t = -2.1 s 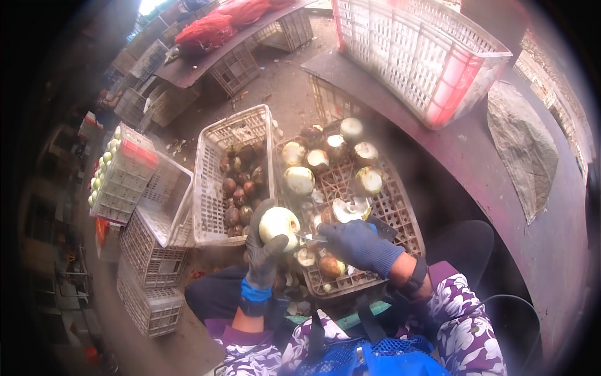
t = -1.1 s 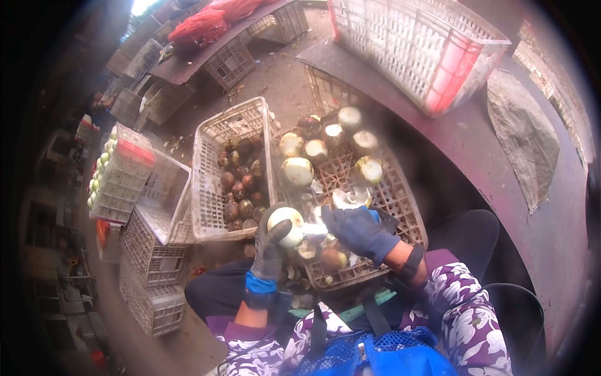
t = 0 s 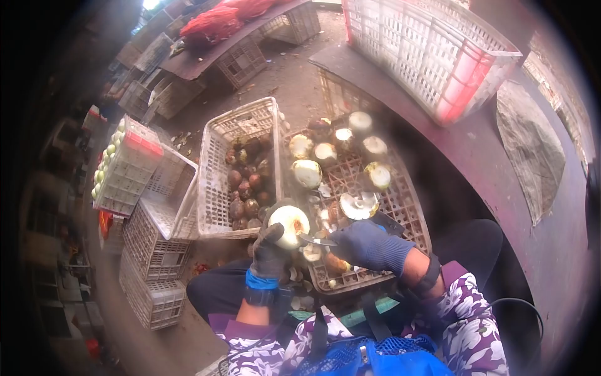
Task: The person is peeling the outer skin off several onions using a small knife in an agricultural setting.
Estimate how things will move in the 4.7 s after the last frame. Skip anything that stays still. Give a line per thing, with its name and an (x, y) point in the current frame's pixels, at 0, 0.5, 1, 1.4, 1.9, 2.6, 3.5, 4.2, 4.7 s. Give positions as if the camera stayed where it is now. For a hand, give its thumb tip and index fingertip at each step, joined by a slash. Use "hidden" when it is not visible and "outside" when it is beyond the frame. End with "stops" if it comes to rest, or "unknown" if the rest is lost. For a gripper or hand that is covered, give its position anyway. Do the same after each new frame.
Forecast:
small curved knife: (317, 242) (323, 237) (319, 232) (315, 226) (317, 218) (315, 229) (336, 192) (368, 184) (428, 198)
white onion with brown core: (288, 227) (296, 225) (294, 221) (293, 218) (288, 217) (294, 220) (309, 224) (317, 215) (374, 228)
left hand: (276, 227)/(288, 203) (289, 224)/(293, 203) (283, 215)/(292, 202) (278, 207)/(291, 200) (268, 204)/(284, 198) (269, 205)/(293, 202) (327, 250)/(310, 197) (324, 229)/(309, 200) (374, 242)/(374, 210)
right hand: (338, 250)/(339, 246) (341, 248)/(342, 242) (332, 237)/(339, 227) (332, 234)/(334, 218) (323, 228)/(324, 222) (331, 240)/(336, 233) (334, 214)/(327, 218) (359, 209)/(354, 204) (421, 212)/(403, 212)

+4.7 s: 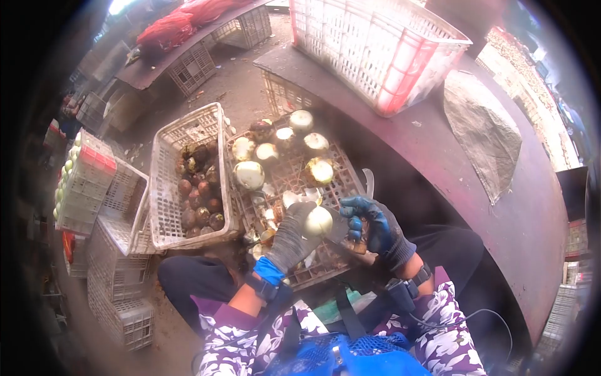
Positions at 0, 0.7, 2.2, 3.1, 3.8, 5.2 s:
small curved knife: (369, 186) (329, 228) hidden (321, 220) (332, 227) (247, 178)
white onion with brown core: (317, 222) (320, 221) (322, 218) (320, 218) (330, 221) (250, 210)
left hand: (320, 237)/(316, 204) (319, 239)/(310, 206) (322, 233)/(310, 205) (321, 226)/(310, 203) (328, 228)/(321, 206) (259, 228)/(234, 193)
right hand: (362, 201)/(345, 202) (327, 249)/(320, 250) (320, 241)/(323, 244) (322, 242)/(321, 242) (326, 247)/(325, 239) (242, 207)/(251, 208)

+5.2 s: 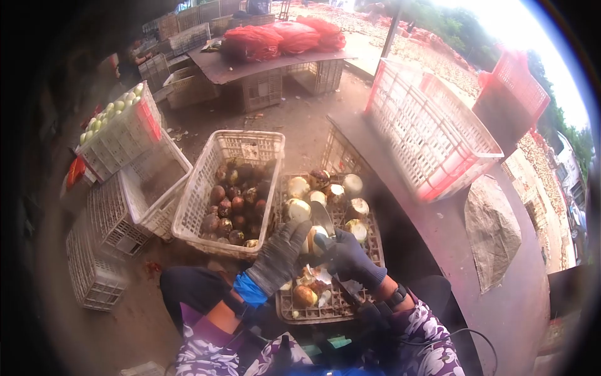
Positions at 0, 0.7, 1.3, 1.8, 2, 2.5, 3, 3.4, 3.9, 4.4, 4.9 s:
small curved knife: (325, 216) (339, 197) (339, 200) (346, 200) (348, 197) hidden hidden hidden (331, 207) (337, 199) (362, 193)
white onion with brown core: (316, 241) (316, 212) (319, 215) (319, 210) (320, 210) (312, 217) (302, 228) (307, 223) (307, 226) (310, 228) (292, 224)
left hand: (315, 258)/(309, 222) (329, 226)/(317, 195) (332, 228)/(318, 196) (328, 220)/(313, 192) (329, 222)/(315, 191) (319, 232)/(310, 197) (300, 242)/(298, 205) (314, 239)/(303, 201) (318, 233)/(298, 199) (308, 236)/(301, 210) (292, 225)/(295, 213)
right hand: (317, 236)/(314, 240) (336, 219)/(327, 225) (336, 217)/(326, 224) (333, 229)/(328, 223) (332, 225)/(327, 210) (329, 236)/(329, 204) (322, 242)/(319, 211) (319, 236)/(324, 209) (317, 239)/(322, 212) (323, 238)/(322, 214) (348, 221)/(338, 205)

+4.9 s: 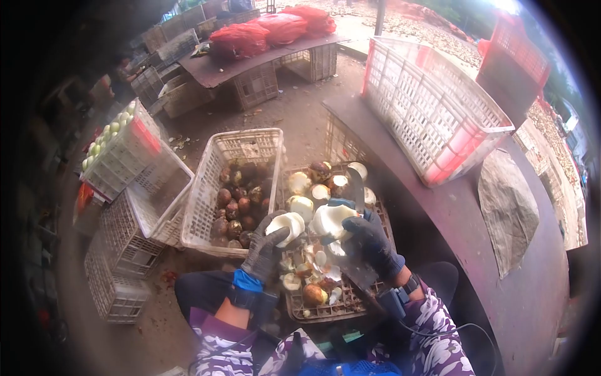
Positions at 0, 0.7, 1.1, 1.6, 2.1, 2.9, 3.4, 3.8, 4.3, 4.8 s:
small curved knife: (358, 188) (336, 210) (432, 190) (457, 195) (463, 198) (392, 206) (320, 235) (319, 236) (324, 234) (325, 235)
white onion with brown core: (286, 228) (317, 241) (411, 97) hidden hidden hidden hidden hidden hidden hidden
yellow-green trimmed onion: (364, 222) (364, 222) (364, 222) (364, 222) (364, 222) (334, 210) (299, 211) (298, 213) (304, 218) (303, 235)
left hand: (286, 229)/(291, 215) (308, 238)/(318, 231) (403, 79)/(406, 85) (346, 133)/(334, 122) (370, 228)/(359, 205) (331, 206)/(336, 202) (278, 204)/(304, 200) (278, 214)/(304, 209) (294, 223)/(310, 217) (293, 228)/(304, 220)
right hand: (343, 220)/(333, 203) (334, 230)/(331, 213) (420, 201)/(408, 191) (443, 201)/(431, 194) (455, 202)/(438, 192) (387, 226)/(386, 224) (334, 254)/(339, 243) (337, 252)/(337, 242) (335, 248)/(339, 238) (336, 256)/(333, 246)

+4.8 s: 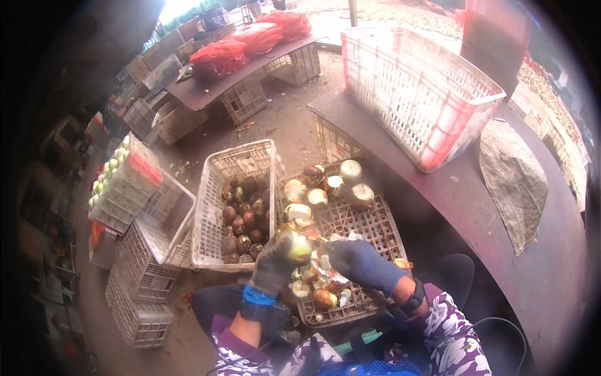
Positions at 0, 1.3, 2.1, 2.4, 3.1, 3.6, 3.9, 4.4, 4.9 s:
small curved knife: (319, 241) (315, 243) (319, 240) (319, 234) (323, 238) (340, 213) (351, 197) (376, 192) (311, 258)
yellow-green trimmed onion: (296, 244) (287, 287) (293, 282) (293, 264) (310, 274) (309, 256) (299, 255) (285, 257) (250, 265)
left hand: (283, 239)/(296, 230) (296, 265)/(308, 254) (300, 252)/(308, 237) (299, 242)/(306, 232) (312, 251)/(311, 236) (312, 247)/(315, 234) (311, 250)/(309, 230) (288, 255)/(296, 237) (287, 268)/(269, 230)
right hand: (333, 261)/(329, 250) (322, 266)/(311, 243) (324, 249)/(318, 238) (320, 250)/(320, 230) (327, 255)/(322, 233) (331, 238)/(329, 221) (336, 229)/(336, 213) (352, 219)/(350, 207) (323, 283)/(319, 278)

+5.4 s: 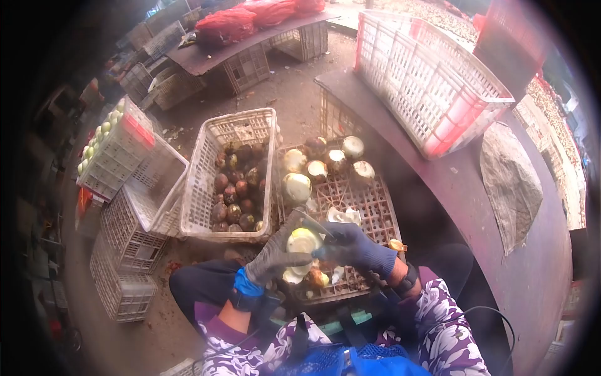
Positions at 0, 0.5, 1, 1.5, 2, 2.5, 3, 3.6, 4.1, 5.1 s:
small curved knife: (316, 225) (316, 229) (327, 212) (337, 196) (398, 190) (415, 181) (409, 177) (369, 183) (320, 215) (319, 216)
yellow-green trimmed onion: (302, 244) (305, 249) (299, 235) (321, 235) (339, 203) (470, 50) hidden hidden hidden hidden
large greenish trimmed onion: (297, 187) (297, 187) (297, 187) (297, 187) (297, 187) (297, 187) (301, 189) (302, 194) (292, 192) (300, 203)
left hand: (315, 265)/(309, 209) (315, 271)/(307, 214) (312, 260)/(283, 195) (338, 259)/(300, 196) (344, 204)/(330, 173) (401, 28)/(367, 17) (302, 194)/(292, 167) (307, 198)/(294, 179) (265, 191)/(286, 182) (281, 201)/(301, 195)
right hand: (318, 257)/(308, 230) (322, 252)/(312, 232) (337, 218)/(337, 209) (337, 221)/(323, 225) (388, 192)/(369, 197) (406, 185)/(388, 187) (400, 184)/(383, 185) (359, 202)/(351, 204) (332, 232)/(337, 220) (328, 236)/(331, 227)

